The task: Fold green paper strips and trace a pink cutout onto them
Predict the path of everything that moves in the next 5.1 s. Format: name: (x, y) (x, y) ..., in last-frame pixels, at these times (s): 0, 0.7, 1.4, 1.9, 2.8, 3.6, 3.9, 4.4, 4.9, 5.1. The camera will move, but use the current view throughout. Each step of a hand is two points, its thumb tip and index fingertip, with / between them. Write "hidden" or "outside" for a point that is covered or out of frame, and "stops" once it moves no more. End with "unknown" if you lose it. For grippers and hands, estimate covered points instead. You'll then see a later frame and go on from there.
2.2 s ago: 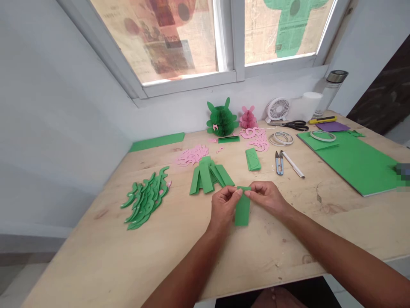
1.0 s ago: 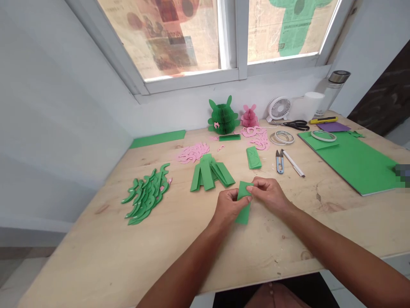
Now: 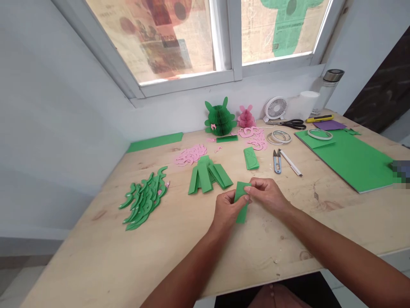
left hand: (251, 195)/(249, 202) (254, 200)/(252, 208) (250, 195)/(248, 199) (251, 200)/(250, 205) (253, 200)/(252, 206) (249, 193)/(243, 205) (248, 193)/(243, 204) (252, 196)/(245, 206) (253, 200)/(241, 209) (253, 204)/(247, 211)
right hand: (243, 189)/(250, 199) (257, 170)/(260, 177) (244, 190)/(248, 196) (249, 181)/(252, 187) (251, 180)/(253, 187) (245, 187)/(253, 194) (245, 187)/(252, 195) (245, 188)/(250, 195) (244, 189)/(252, 197) (246, 186)/(252, 194)

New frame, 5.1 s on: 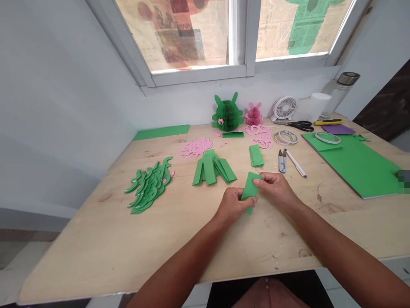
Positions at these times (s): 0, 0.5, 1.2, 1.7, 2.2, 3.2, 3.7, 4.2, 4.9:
green paper strip: (250, 192) (253, 186) (256, 182) (256, 182) (256, 182) (256, 182) (255, 183) (255, 182) (253, 179)
left hand: (257, 199)/(250, 206) (257, 200)/(254, 208) (254, 190)/(253, 198) (252, 191)/(252, 199) (253, 191)/(252, 199) (251, 187)/(252, 194) (251, 187)/(252, 194) (253, 188)/(252, 193) (250, 187)/(250, 191)
right hand: (252, 181)/(257, 189) (258, 175)/(259, 181) (260, 174)/(261, 180) (253, 181)/(251, 182) (252, 185)/(249, 184) (251, 186)/(249, 182) (250, 186)/(247, 184) (250, 186)/(250, 185) (249, 184)/(250, 186)

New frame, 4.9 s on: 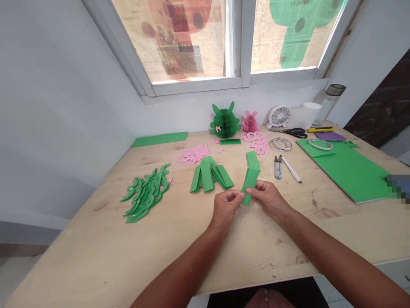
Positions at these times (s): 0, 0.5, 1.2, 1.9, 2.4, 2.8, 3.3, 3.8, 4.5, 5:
left hand: (247, 193)/(247, 198) (252, 196)/(249, 203) (245, 192)/(245, 195) (244, 191)/(245, 195) (244, 191)/(244, 195) (246, 192)/(248, 197) (245, 191)/(246, 198) (251, 196)/(248, 199) (250, 198)/(247, 203) (251, 201)/(249, 206)

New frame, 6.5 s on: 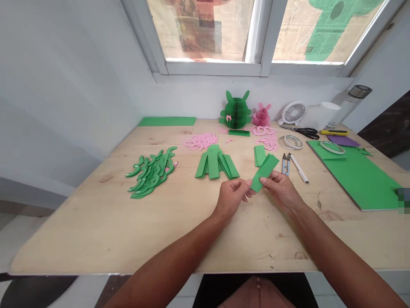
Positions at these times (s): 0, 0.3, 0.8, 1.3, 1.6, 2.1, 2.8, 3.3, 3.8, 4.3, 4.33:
green paper strip: (264, 173) (263, 174) (266, 180) (266, 181) (265, 181) (265, 181) (264, 183) (264, 183) (264, 179) (258, 174) (258, 174)
left hand: (253, 180)/(254, 192) (254, 185)/(253, 193) (256, 191)/(255, 198) (256, 192)/(255, 200) (256, 192)/(255, 199) (258, 194)/(256, 197) (258, 189)/(257, 194) (259, 193)/(256, 200) (254, 190)/(252, 195) (246, 179)/(243, 184) (245, 178)/(242, 183)
right hand: (261, 179)/(262, 182) (258, 181)/(258, 181) (273, 168)/(270, 173) (274, 168)/(270, 172) (274, 168)/(270, 173) (273, 169)/(270, 173) (270, 170)/(269, 174) (269, 170)/(269, 173) stops

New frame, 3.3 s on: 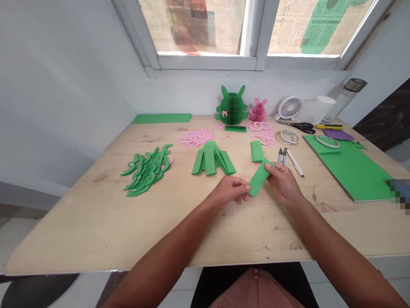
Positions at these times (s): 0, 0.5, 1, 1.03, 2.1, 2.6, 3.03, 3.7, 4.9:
green paper strip: (259, 178) (259, 173) (254, 169) (254, 169) (248, 170) stops
left hand: (254, 187)/(252, 194) (249, 184)/(248, 189) (241, 174)/(239, 179) (241, 173)/(238, 178) (235, 167)/(233, 172) stops
right hand: (265, 165)/(265, 168) (267, 163)/(267, 166) (267, 163)/(268, 167) (266, 164)/(267, 167) (261, 167)/(264, 175) stops

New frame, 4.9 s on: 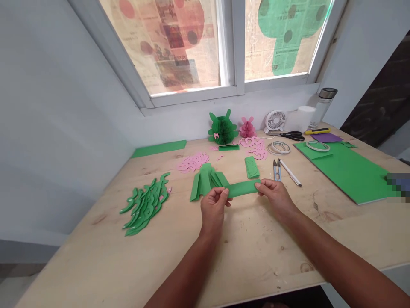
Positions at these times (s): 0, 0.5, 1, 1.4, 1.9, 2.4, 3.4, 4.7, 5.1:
green paper strip: (243, 188) (242, 188) (241, 194) (237, 202) stops
left hand: (229, 189)/(227, 193) (227, 190)/(226, 194) (225, 195)/(226, 199) (221, 208)/(222, 201) (224, 208)/(226, 209) (231, 227)/(230, 214) (243, 230)/(232, 211) (251, 231)/(241, 212) (257, 230)/(245, 209)
right hand: (254, 183)/(260, 194) (253, 184)/(263, 196) (250, 190)/(261, 200) (247, 199)/(258, 206) (247, 200)/(252, 209) stops

